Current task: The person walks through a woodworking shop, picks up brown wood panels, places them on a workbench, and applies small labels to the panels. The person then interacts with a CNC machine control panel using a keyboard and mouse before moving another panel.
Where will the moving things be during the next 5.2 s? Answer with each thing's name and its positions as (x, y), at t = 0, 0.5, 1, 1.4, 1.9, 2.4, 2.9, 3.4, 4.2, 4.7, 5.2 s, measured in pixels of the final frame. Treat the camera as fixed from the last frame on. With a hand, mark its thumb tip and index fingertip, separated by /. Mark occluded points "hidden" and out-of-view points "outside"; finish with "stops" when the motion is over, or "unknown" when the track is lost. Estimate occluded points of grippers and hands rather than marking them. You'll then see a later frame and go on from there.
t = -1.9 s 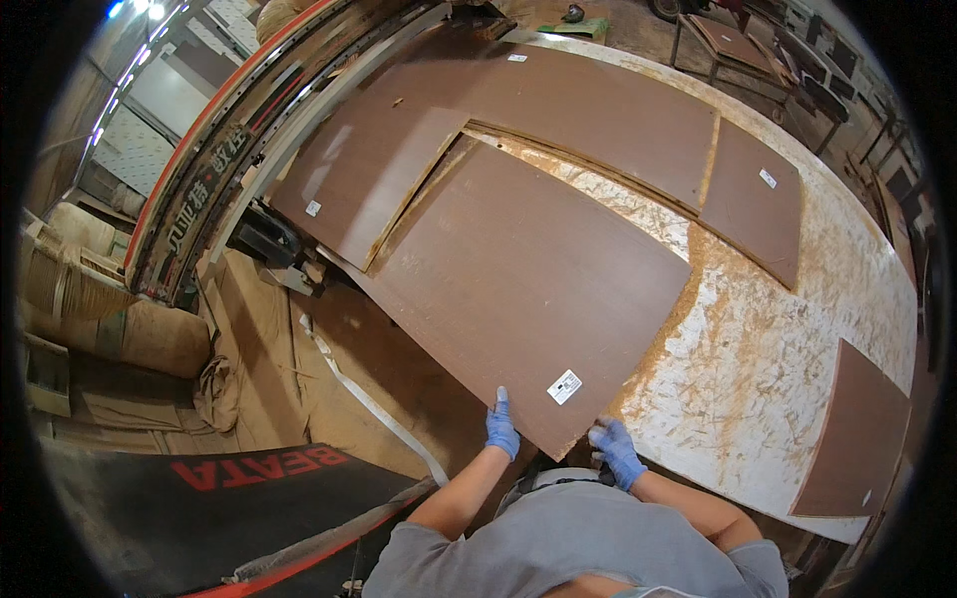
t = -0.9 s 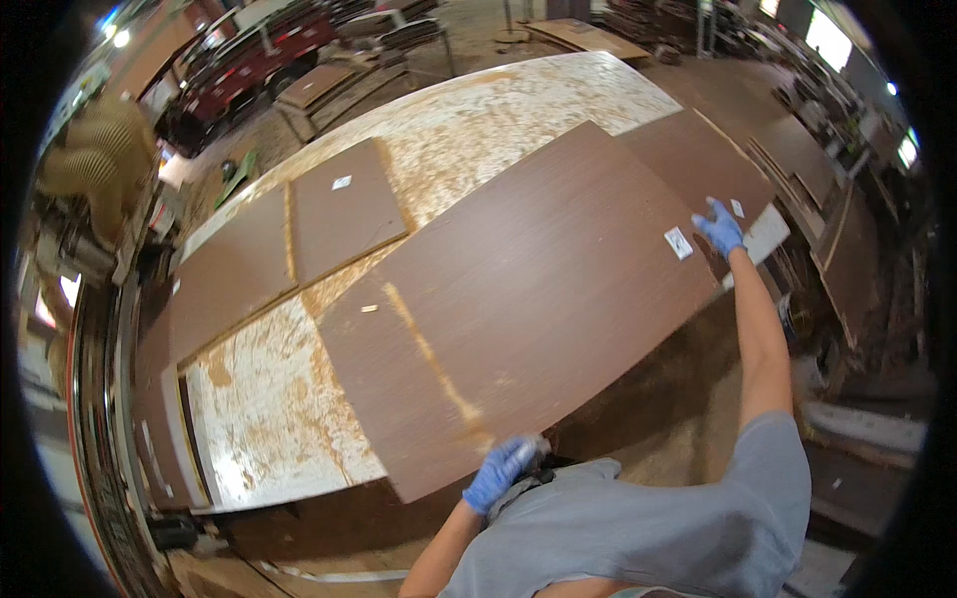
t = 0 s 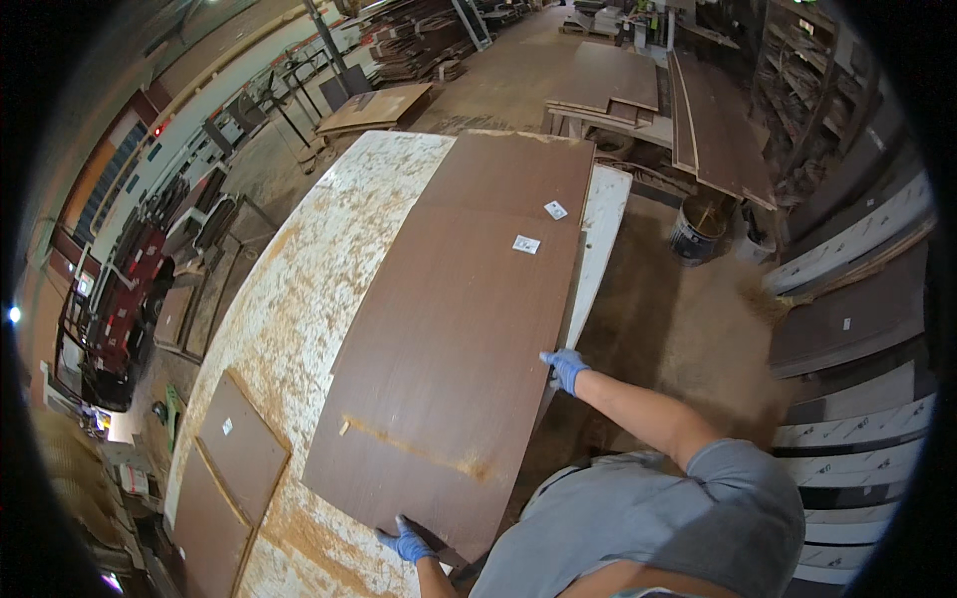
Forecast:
large brown panel with sawdust streak: (449, 351) (482, 272) (486, 229) (502, 203) (522, 176) (557, 149) (591, 123) (609, 89) (605, 69) hidden hidden
medium brown panel: (523, 164) (523, 164) (523, 164) (529, 149) (509, 138) (561, 125) (611, 106) (623, 88) hidden hidden hidden
left hand: (400, 520)/(375, 530) (418, 464)/(393, 480) (417, 413)/(414, 430) (446, 385)/(442, 409) (486, 359)/(489, 380) (495, 307)/(487, 331) (546, 217)/(528, 230) (572, 158)/(561, 169) (583, 181)/(569, 186) (648, 373)/(640, 386) (532, 471)/(519, 488)
right hand: (537, 354)/(544, 355) (576, 297)/(583, 289) (584, 228)/(606, 213) (587, 180)/(610, 169) (572, 144)/(567, 154) (618, 137)/(611, 148) (656, 121)/(652, 133) (658, 118)/(648, 127) (595, 155)/(589, 155) (549, 292)/(537, 294) (445, 344)/(431, 342)

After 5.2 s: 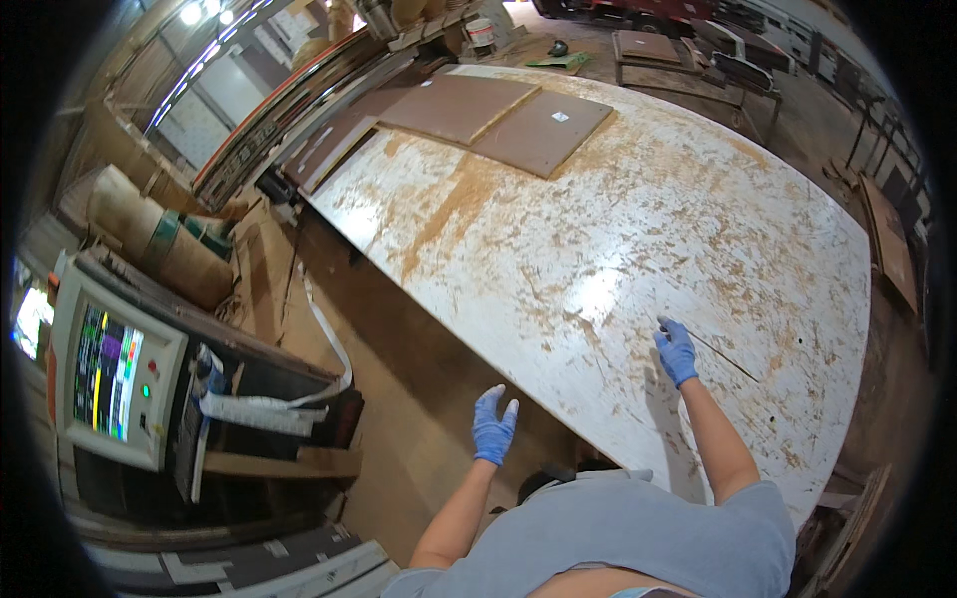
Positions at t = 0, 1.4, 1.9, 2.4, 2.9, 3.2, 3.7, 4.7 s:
long brown notched panel: (456, 108) (437, 92) (431, 99) (477, 172) (556, 290) (503, 213) (517, 218) (636, 319)
short brown panel: (543, 132) (543, 138) (543, 170) (630, 253) (731, 414) (739, 419) (725, 408) (764, 499)
left hand: (513, 403)/(500, 389) (482, 147)/(473, 144) (479, 181)/(475, 180) (537, 341)/(554, 327) (483, 230)/(481, 212) (413, 194)/(396, 189) (431, 187)/(419, 191) (432, 234)/(425, 229)
right hand: (654, 333)/(658, 319) (552, 183)/(561, 179) (540, 228)/(543, 226) (569, 374)/(572, 368) (645, 540)/(650, 546) (659, 521)/(668, 539) (643, 522)/(643, 541) (658, 540)/(640, 557)

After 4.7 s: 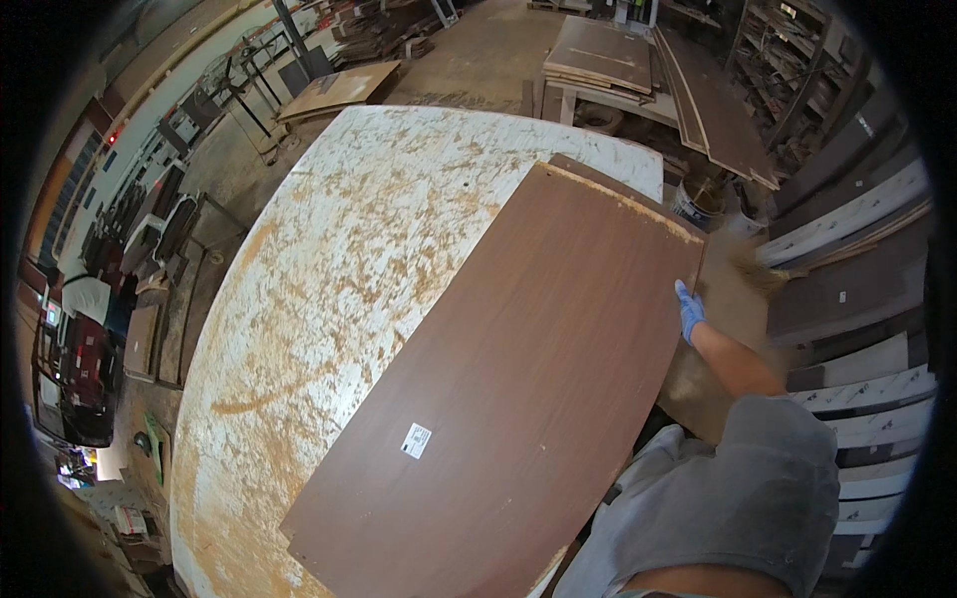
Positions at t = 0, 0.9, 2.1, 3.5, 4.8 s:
long brown notched panel: (501, 381) (598, 165) (611, 49) hidden hidden
short brown panel: (628, 188) (661, 60) hidden hidden hidden
left hand: outside (546, 348)/(539, 384) (624, 106)/(611, 112) (717, 337)/(710, 355) outside
right hand: (679, 280)/(689, 290) (663, 142)/(670, 149) (644, 60)/(649, 65) (670, 298)/(656, 302) outside

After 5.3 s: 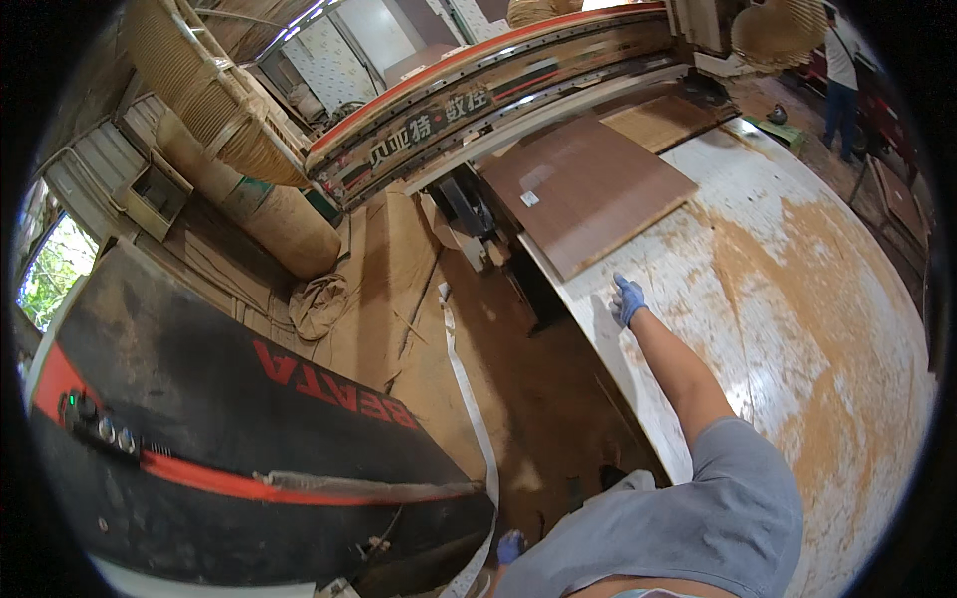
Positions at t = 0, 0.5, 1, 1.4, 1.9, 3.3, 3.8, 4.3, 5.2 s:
square brown panel: (586, 190) (593, 203) (734, 356) (815, 460) stops
long L-shaped wood offcut: hidden hidden hidden hidden hidden (604, 146) (626, 147) (596, 144) (628, 133)
left hand: (518, 532)/(521, 534) (488, 464)/(492, 465) (583, 312)/(566, 295) (602, 255)/(586, 236) (596, 153)/(582, 138) (542, 195)/(540, 181) (560, 191)/(561, 190) (526, 191)/(523, 184) (560, 184)/(559, 177)
right hand: (615, 276)/(619, 284) (632, 247)/(633, 252) (817, 451)/(809, 448) (813, 499)/(816, 500) (694, 348)/(710, 348) (689, 346)/(703, 352) (695, 342)/(707, 347) stops

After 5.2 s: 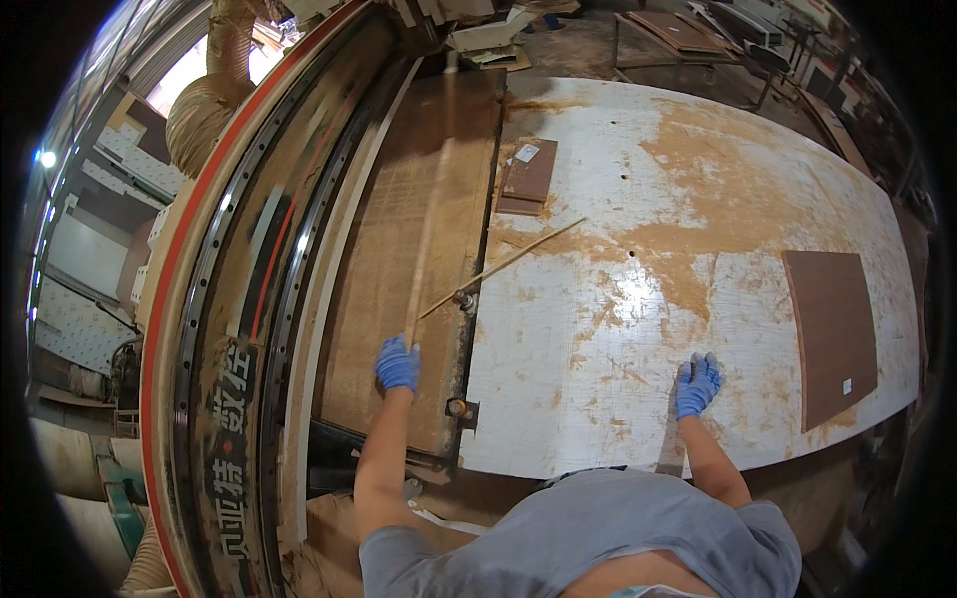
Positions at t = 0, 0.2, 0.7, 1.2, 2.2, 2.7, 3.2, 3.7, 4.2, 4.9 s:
square brown panel: (831, 336) (831, 336) (831, 336) (831, 336) (850, 328) (850, 322) (856, 326) stops
long L-shaped wood offcut: (434, 209) (479, 216) (491, 197) (557, 199) (729, 173) (767, 159) (747, 182) (756, 248) (769, 186) (758, 213)
thin wood stick: (504, 266) (515, 230) (585, 271) (597, 277) (758, 277) (777, 309) (808, 241) stops
small brown labeled wood piece: (520, 205) (520, 205) (520, 205) (587, 214) (754, 208) (788, 195) (794, 194) (794, 194) hidden hidden
small brown labeled wood piece: (529, 169) (529, 169) (529, 169) (593, 177) (740, 175) (776, 168) (780, 146) stops
left hand: (414, 347)/(403, 338) (434, 338)/(421, 328) (487, 313)/(467, 296) (553, 332)/(535, 313) (745, 270)/(728, 252) (775, 235)/(761, 221) (718, 259)/(705, 240) (665, 271)/(668, 255) (706, 207)/(701, 196) (720, 305)/(710, 302)
right hand: (685, 366)/(696, 358) (684, 366)/(695, 358) (682, 367)/(691, 360) (676, 366)/(685, 359) (789, 430)/(805, 417) (803, 448)/(822, 435) (815, 447)/(833, 434) stops

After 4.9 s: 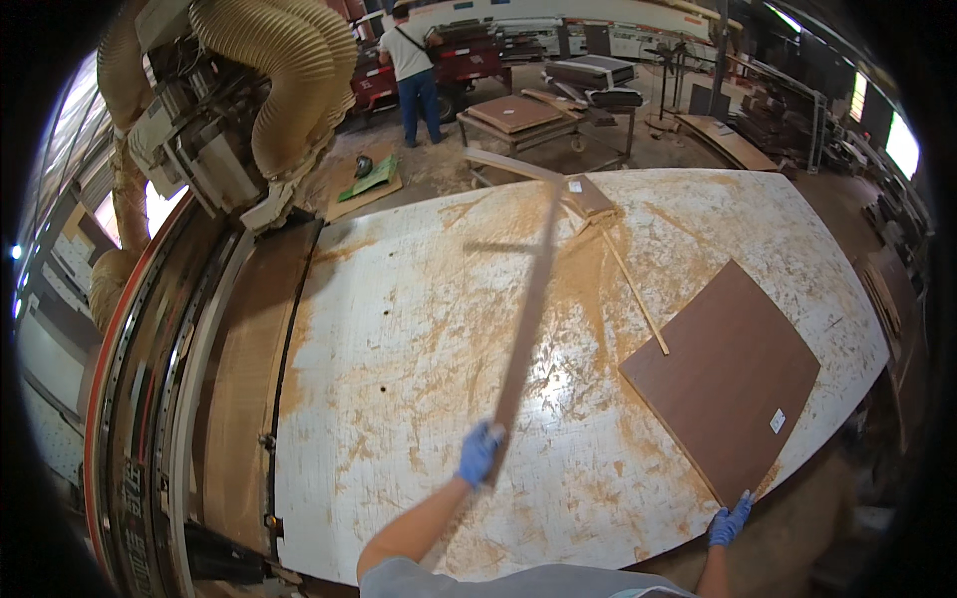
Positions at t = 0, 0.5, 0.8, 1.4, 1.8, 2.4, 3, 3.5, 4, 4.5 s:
square brown panel: (725, 374) (727, 372) (746, 385) (842, 421) hidden hidden (861, 518) stops
left hand: (494, 419)/(492, 415) (537, 360)/(528, 339) (606, 445)/(606, 422) (731, 468)/(742, 442) (796, 453)/(803, 437) (803, 556)/(798, 554) outside outside outside outside
right hand: (727, 512)/(749, 490) (719, 505)/(743, 488) (712, 507)/(739, 489) (767, 547)/(775, 542) outside unknown

